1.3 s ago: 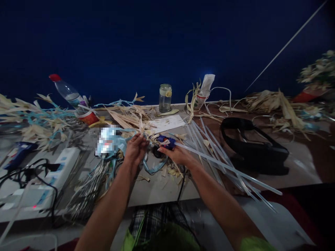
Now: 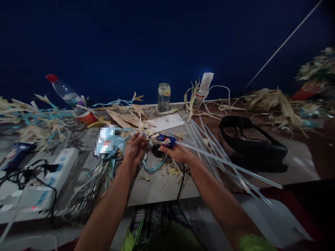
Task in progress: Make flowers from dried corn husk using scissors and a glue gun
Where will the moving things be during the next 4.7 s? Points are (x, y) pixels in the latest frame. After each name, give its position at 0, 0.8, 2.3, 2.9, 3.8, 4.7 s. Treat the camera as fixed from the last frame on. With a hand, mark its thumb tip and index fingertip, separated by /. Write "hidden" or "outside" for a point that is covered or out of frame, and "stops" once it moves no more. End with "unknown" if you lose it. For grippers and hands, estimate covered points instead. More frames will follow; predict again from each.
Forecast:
blue hot glue gun: (166, 142) (176, 137) stops
corn husk flower stem: (141, 130) (144, 130) (146, 131) (152, 130) (151, 133) (149, 134)
left hand: (144, 135)/(140, 134) (146, 135)/(142, 134) (147, 137)/(144, 134) (149, 141)/(152, 132) (147, 135)/(149, 134) (154, 142)/(152, 136)
right hand: (160, 148)/(160, 148) (172, 129)/(170, 135) (151, 136)/(151, 136) (151, 136)/(152, 135) (152, 139)/(153, 140) (155, 140)/(154, 141)

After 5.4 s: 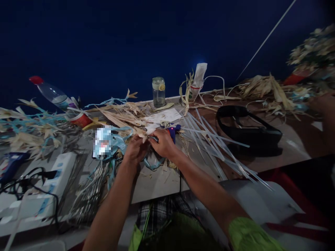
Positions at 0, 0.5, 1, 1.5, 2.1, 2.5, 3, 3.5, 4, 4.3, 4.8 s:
light blue ribbon: (152, 165) (151, 168) (152, 167) (153, 169) (151, 171) (152, 168) (152, 172) (152, 173) (153, 172) (153, 172) (151, 170)
left hand: (150, 138)/(147, 134) (147, 139)/(147, 135) (147, 138)/(147, 137) (146, 137)/(145, 135) (147, 138)/(148, 137) (150, 138)/(150, 138) (149, 138)/(148, 137) (146, 137)/(147, 138) (151, 138)/(149, 140) (151, 138)/(150, 137) (150, 139)/(148, 143)

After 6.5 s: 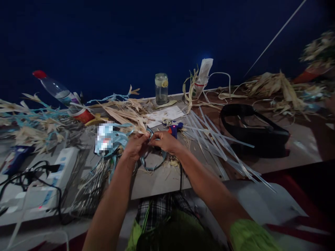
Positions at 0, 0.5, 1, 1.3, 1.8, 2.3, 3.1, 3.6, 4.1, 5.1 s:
blue hot glue gun: (174, 129) (174, 129) (174, 129) (174, 129) (174, 129) (174, 129) (174, 129) (174, 129) (177, 131) (184, 134)
light blue ribbon: (151, 169) (152, 170) (151, 171) (152, 170) (152, 169) (152, 164) (150, 161) stops
right hand: (148, 144)/(151, 143) (148, 143)/(152, 142) (149, 142)/(153, 141) (149, 142)/(152, 142) (150, 141)/(153, 140) (151, 139)/(155, 139) (160, 131)/(159, 128) (173, 134)/(178, 143) unknown

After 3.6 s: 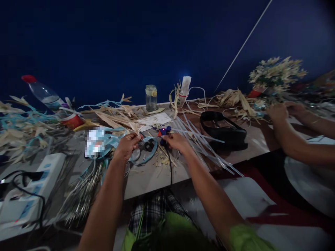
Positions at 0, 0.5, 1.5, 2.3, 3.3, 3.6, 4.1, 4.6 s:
blue hot glue gun: (164, 131) (167, 131) (172, 132) (163, 138) (162, 140) (161, 140) (162, 140) (168, 135)

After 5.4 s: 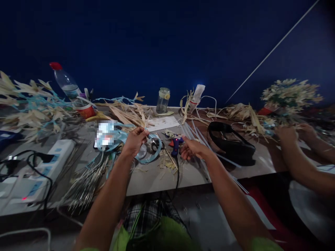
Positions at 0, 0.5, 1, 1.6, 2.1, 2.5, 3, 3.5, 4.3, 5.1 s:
corn husk flower stem: (143, 124) (146, 127) (146, 130) (145, 131) (145, 130) (145, 131) (145, 131) (144, 131) (144, 130) (147, 131)
black-handled scissors: (154, 145) (154, 145) (154, 145) (154, 145) (154, 145) (154, 145) hidden hidden (185, 140) (169, 160)
left hand: (150, 131)/(145, 133) (152, 133)/(147, 136) (153, 136)/(149, 140) (153, 137)/(150, 140) (154, 136)/(149, 139) (152, 135)/(150, 137) (150, 137)/(150, 137) (149, 136)/(150, 137) (149, 134)/(149, 137) (153, 137)/(151, 139)
right hand: (183, 136)/(182, 152) (150, 135)/(155, 140) (151, 140)/(153, 141) (155, 139)/(157, 141) (157, 135)/(160, 140) (163, 131)/(160, 130) (154, 143)/(155, 141) (154, 143)/(155, 143) (189, 140)/(174, 141) (171, 168)/(162, 165)

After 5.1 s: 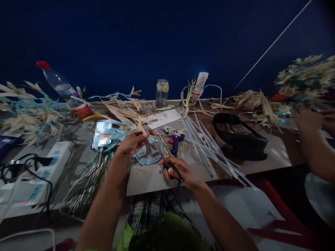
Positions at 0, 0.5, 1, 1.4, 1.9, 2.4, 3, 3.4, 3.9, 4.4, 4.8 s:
black-handled scissors: (166, 160) (164, 159) (165, 158) (165, 159) (165, 160) (164, 161) (162, 162) (161, 161) (159, 160) stops
left hand: (148, 135)/(148, 137) (152, 135)/(152, 134) (153, 136)/(153, 136) (155, 136)/(153, 137) (153, 139)/(153, 138) (154, 140)/(154, 139) stops
right hand: (168, 169)/(160, 165) (163, 167)/(158, 161) (164, 166)/(159, 160) (165, 167)/(160, 160) (170, 168)/(160, 163) (165, 170)/(161, 167) (163, 170)/(158, 167) (162, 168)/(158, 166) (158, 166)/(155, 164) stops

